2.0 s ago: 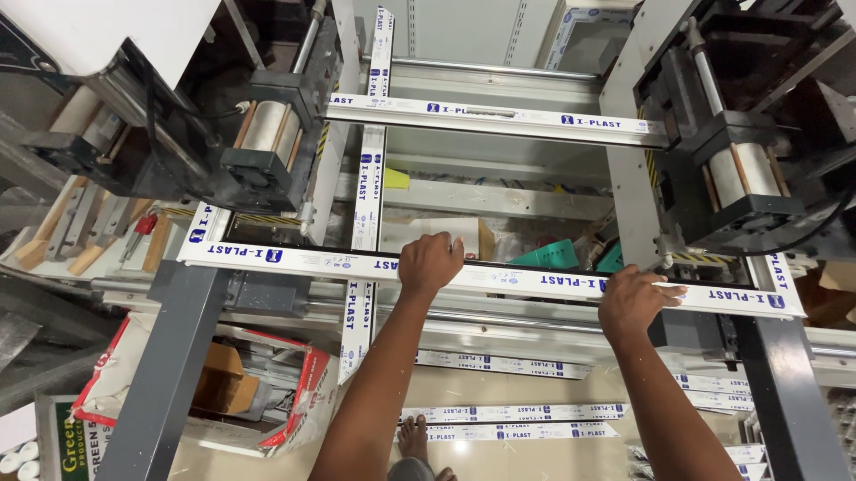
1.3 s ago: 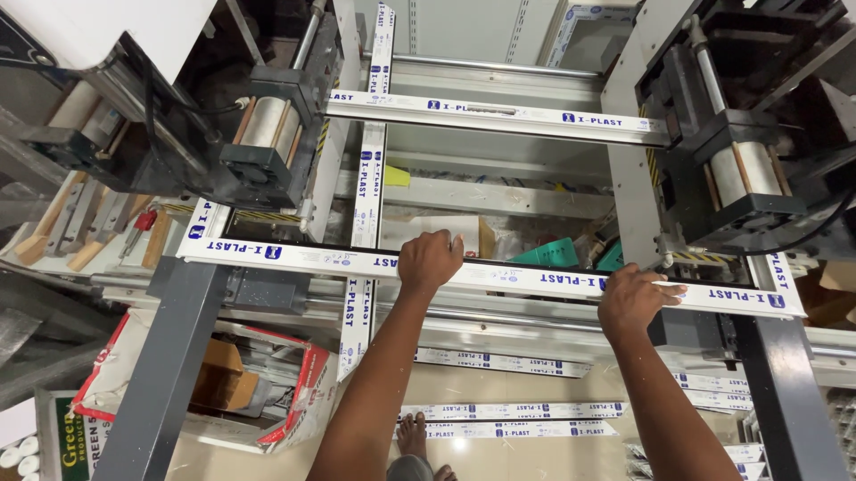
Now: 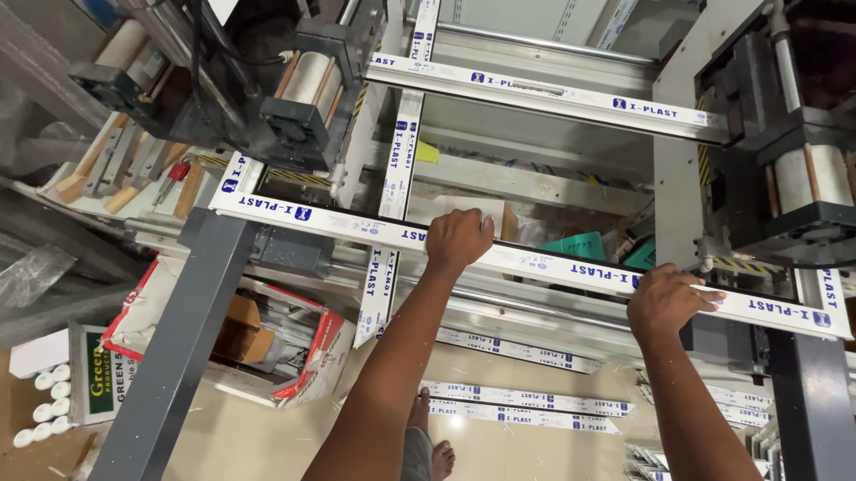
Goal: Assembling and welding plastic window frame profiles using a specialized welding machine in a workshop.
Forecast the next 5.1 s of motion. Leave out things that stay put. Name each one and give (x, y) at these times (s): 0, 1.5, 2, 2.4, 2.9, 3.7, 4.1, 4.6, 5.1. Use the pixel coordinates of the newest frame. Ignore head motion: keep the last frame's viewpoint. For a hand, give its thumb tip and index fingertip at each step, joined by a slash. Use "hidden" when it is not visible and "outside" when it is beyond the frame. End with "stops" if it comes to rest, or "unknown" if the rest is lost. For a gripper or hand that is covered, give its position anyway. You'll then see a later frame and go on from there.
right hand: (649, 291)/(680, 276) (649, 290)/(680, 278) (646, 285)/(676, 273) (646, 287)/(674, 272) (653, 302)/(684, 287) (663, 293)/(685, 289) (662, 303)/(686, 295) stops

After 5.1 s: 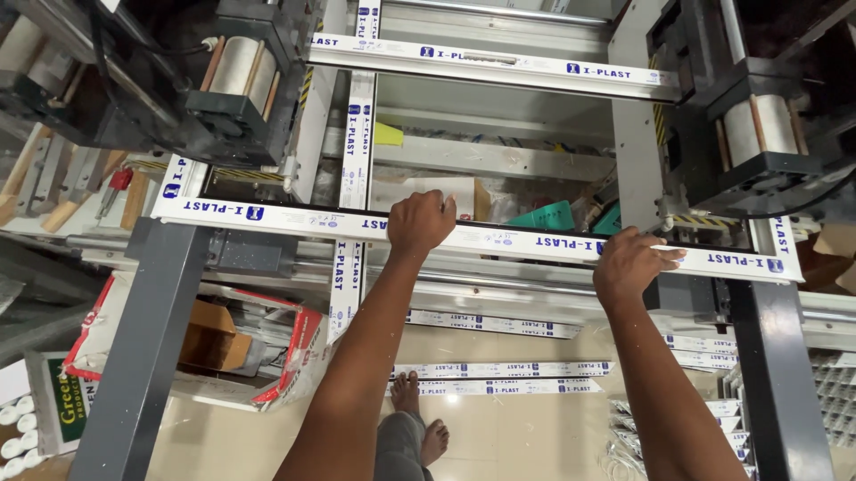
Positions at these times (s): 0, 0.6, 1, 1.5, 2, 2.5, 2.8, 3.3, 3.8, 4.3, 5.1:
white rectangular plastic window frame: (484, 239) (485, 237) (484, 243) (483, 244) (480, 241) (473, 245) (473, 239) (464, 240) (422, 244) (436, 243) (446, 239)
left hand: (450, 199)/(438, 213) (454, 196)/(441, 210) (456, 204)/(442, 217) (447, 205)/(431, 217) (446, 207)/(433, 218) (442, 213)/(427, 230) (451, 201)/(436, 221) (436, 205)/(423, 224) (513, 223)/(496, 225) (555, 217)/(522, 232) (556, 216)/(522, 233)
right hand: (619, 251)/(640, 244) (620, 249)/(640, 242) (619, 254)/(641, 247) (618, 237)/(633, 234) (541, 260)/(548, 221) (540, 256)/(550, 224) (544, 255)/(556, 224) (592, 248)/(605, 194) (597, 250)/(599, 205) (600, 253)/(599, 211) (604, 252)/(604, 211)

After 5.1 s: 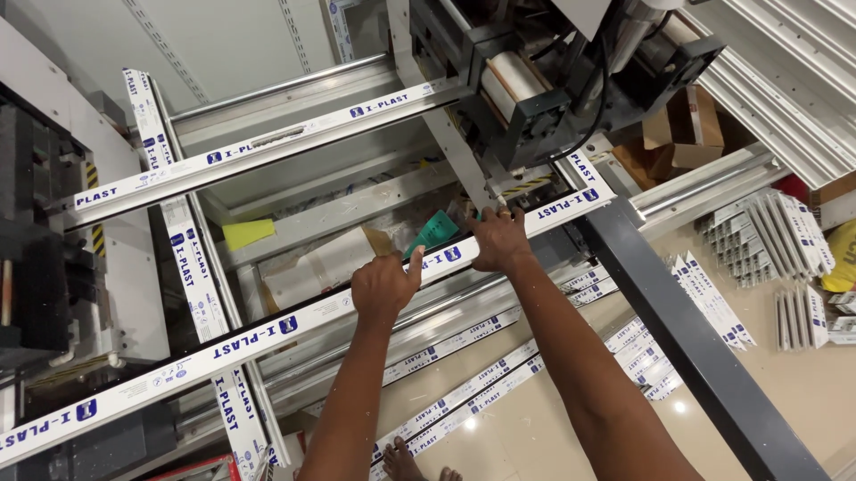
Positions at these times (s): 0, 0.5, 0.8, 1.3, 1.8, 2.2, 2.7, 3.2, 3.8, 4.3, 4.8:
white rectangular plastic window frame: (328, 307) (326, 305) (333, 283) (350, 268) (328, 274) (335, 280) (314, 271) (315, 267) (317, 276) (313, 280) (325, 328)
left hand: (420, 250)/(399, 275) (417, 252)/(398, 262) (287, 296)/(273, 281) (233, 338)/(175, 294) (78, 347)/(72, 367) (69, 300)/(98, 329) (86, 292)/(84, 299) (86, 286)/(81, 295) (90, 302)/(86, 313) (83, 303)/(90, 306) (97, 346)/(105, 345)
right hand: (483, 262)/(472, 224) (480, 261)/(469, 223) (471, 264)/(473, 224) (472, 254)/(476, 210) (461, 256)/(490, 244) (443, 229)/(477, 248) (428, 230)/(468, 247) (429, 225)/(456, 236) (428, 234)/(458, 244) (433, 237)/(463, 247) (467, 281)/(492, 282)

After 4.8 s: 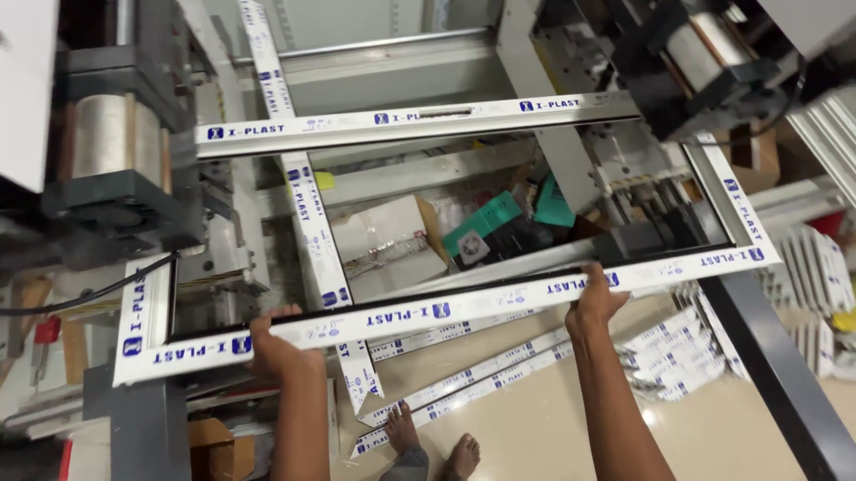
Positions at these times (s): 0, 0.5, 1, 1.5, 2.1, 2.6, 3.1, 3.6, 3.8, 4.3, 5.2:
white rectangular plastic window frame: (461, 306) (501, 394) (514, 472) outside outside outside outside outside outside outside outside
left hand: (267, 318)/(270, 318) (320, 347)/(326, 347) (371, 366)/(387, 363) outside/(560, 461) outside outside outside outside outside outside unknown
right hand: (586, 266)/(607, 267) (666, 419)/(687, 422) outside outside outside outside outside outside outside outside outside

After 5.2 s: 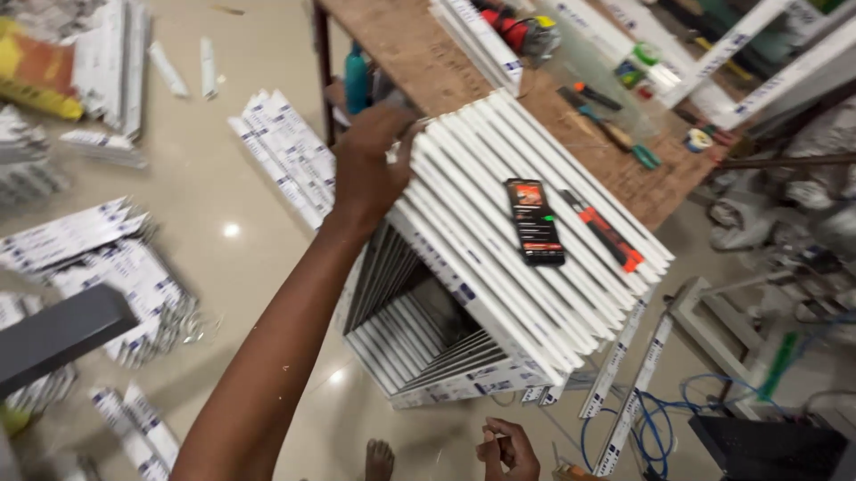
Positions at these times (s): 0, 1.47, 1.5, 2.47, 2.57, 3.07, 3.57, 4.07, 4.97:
white rectangular plastic window frame: (448, 281) (417, 290) stops
left hand: (412, 130)/(413, 116) outside outside outside outside outside outside outside/(270, 471) outside
right hand: (491, 433)/(492, 422) (301, 328)/(315, 282) (303, 316)/(326, 267) (275, 212)/(312, 164) (272, 220)/(311, 175) (270, 243)/(301, 200) (300, 256)/(335, 219) (433, 300)/(453, 273) (574, 373)/(583, 360)

